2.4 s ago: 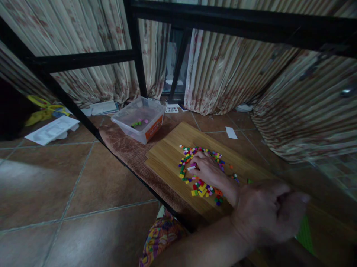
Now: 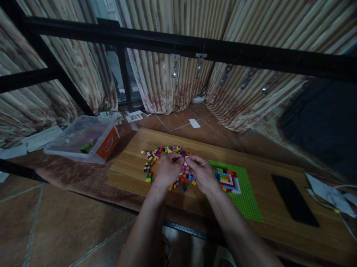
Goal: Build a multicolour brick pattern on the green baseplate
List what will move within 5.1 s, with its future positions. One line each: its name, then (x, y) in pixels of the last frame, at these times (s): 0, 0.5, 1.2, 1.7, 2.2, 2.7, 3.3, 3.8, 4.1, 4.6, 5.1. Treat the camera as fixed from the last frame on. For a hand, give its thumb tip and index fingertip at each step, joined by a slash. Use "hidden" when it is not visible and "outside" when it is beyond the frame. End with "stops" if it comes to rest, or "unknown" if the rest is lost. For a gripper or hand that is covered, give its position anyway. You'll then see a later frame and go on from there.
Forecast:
long white brick: (186, 159) (191, 163) (233, 189) (229, 187) (229, 187) (228, 186) (228, 189) (237, 189) (242, 189) (227, 187) (226, 187)
left hand: (184, 159)/(187, 161) (191, 160)/(190, 162) (167, 162)/(164, 161) (165, 163)/(162, 163) (176, 161)/(171, 161) (210, 173)/(208, 175) (224, 187)/(218, 185) (224, 186)/(218, 185) (218, 181)/(219, 188) (220, 183)/(217, 183) (217, 183)/(217, 184)
right hand: (186, 158)/(186, 161) (192, 162)/(191, 164) (239, 192)/(237, 189) (234, 190)/(233, 187) (234, 191)/(233, 186) (234, 190)/(232, 186) (233, 192)/(231, 189) (242, 186)/(237, 183) (247, 184)/(243, 181) (233, 192)/(231, 185) (233, 191)/(230, 188)

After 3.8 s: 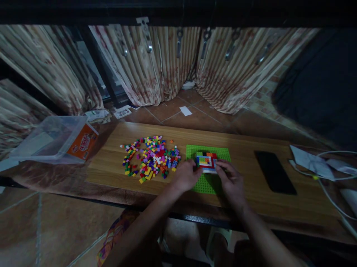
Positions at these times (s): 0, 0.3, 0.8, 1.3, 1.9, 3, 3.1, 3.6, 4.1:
long white brick: (217, 171) (222, 170) (207, 170) (206, 170) (196, 176) (170, 176) stops
left hand: (202, 169)/(198, 169) (196, 165)/(198, 172) (198, 167)/(197, 168) (196, 168)/(196, 169) (167, 144)/(169, 147) (143, 140)/(148, 142) (143, 140)/(148, 142) (146, 142)/(151, 145) (167, 152)/(171, 152)
right hand: (219, 168)/(215, 165) (225, 165)/(223, 162) (210, 174)/(208, 168) (210, 173)/(208, 171) (200, 179)/(198, 177) (170, 166)/(166, 159) (170, 166)/(166, 160) (167, 167)/(166, 164) (168, 157)/(172, 153)

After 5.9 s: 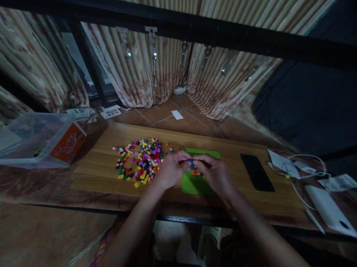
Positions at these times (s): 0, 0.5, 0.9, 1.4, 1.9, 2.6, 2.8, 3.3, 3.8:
small blue brick: (191, 161) (204, 172) stops
left hand: (192, 164)/(193, 162) (190, 167)/(192, 168) (195, 170)/(194, 172) (198, 170)/(194, 171) (199, 170)/(192, 169) (168, 143)/(168, 147) (168, 144)/(168, 147) (170, 148)/(171, 151) (173, 149)/(174, 152)
right hand: (194, 162)/(191, 160) (206, 174)/(203, 174) (204, 173)/(201, 174) (205, 172)/(203, 172) (204, 172)/(204, 173) (204, 170)/(202, 171) (188, 178)/(184, 179) (172, 178)/(163, 172) (174, 175)/(168, 173)

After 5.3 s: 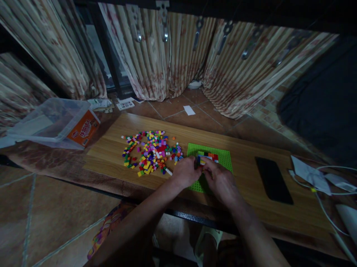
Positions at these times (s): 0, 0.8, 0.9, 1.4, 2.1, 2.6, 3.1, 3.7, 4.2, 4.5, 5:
green baseplate with brick structure: (210, 166) (210, 166) (210, 166) (210, 166) (210, 166) (210, 166) (210, 166) (216, 173) (221, 183) (212, 176) (210, 176)
left hand: (199, 169)/(197, 167) (200, 169)/(198, 167) (198, 169)/(198, 167) (195, 171)/(197, 169) (195, 172)/(198, 169) (197, 169)/(197, 167) (196, 170)/(197, 169) (199, 170)/(198, 165) (201, 164)/(204, 159) (201, 157)/(204, 153) (204, 158)/(203, 162)
right hand: (207, 171)/(200, 158) (206, 171)/(199, 159) (206, 171)/(199, 160) (208, 170)/(199, 160) (206, 172)/(197, 160) (206, 167)/(209, 159) (204, 168)/(207, 161) (221, 155)/(215, 159) (229, 164)/(229, 175) (223, 166)/(222, 175) (221, 162)/(219, 168)

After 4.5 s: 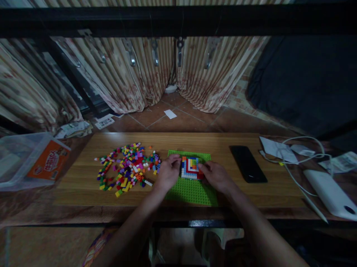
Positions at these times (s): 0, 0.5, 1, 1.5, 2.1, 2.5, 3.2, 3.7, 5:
small light blue brick: hidden hidden hidden hidden hidden (169, 159) (182, 159) (198, 153) (182, 176)
left hand: (178, 161)/(181, 156) (181, 161)/(182, 165) (181, 162)/(182, 165) (150, 166)/(157, 163) (151, 169)/(155, 170) (168, 163)/(171, 162) (181, 164)/(184, 160) (177, 165)/(179, 164) (186, 172)/(181, 176)
right hand: (199, 164)/(202, 173) (198, 161)/(198, 166) (197, 161)/(198, 166) (197, 161)/(199, 166) (197, 161)/(197, 166) (195, 156)/(194, 157) (183, 163)/(181, 159) (198, 155)/(197, 149) (183, 177)/(180, 176)

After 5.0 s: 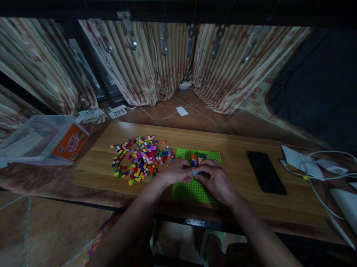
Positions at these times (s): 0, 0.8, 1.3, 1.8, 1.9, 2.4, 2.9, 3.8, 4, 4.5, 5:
green baseplate with brick structure: (197, 176) (197, 176) (216, 173) (214, 172) (214, 172) (217, 170) (216, 170) (202, 174) stops
small light blue brick: (195, 174) (195, 174) (209, 166) hidden hidden hidden hidden hidden hidden hidden hidden
left hand: (200, 171)/(194, 174) (196, 170)/(192, 175) (191, 168)/(188, 172) (198, 173)/(194, 171) (200, 174)/(195, 168) (204, 169)/(197, 154) (193, 164)/(192, 154) (168, 164)/(171, 160) (160, 166)/(162, 162) (145, 155)/(150, 152) (150, 156)/(149, 147)
right hand: (195, 175)/(193, 173) (197, 175)/(195, 174) (210, 165)/(213, 168) (226, 156)/(227, 154) (225, 158)/(227, 157) (232, 168)/(233, 166) (221, 178)/(220, 158) (193, 174)/(209, 158) (194, 175)/(207, 159) stops

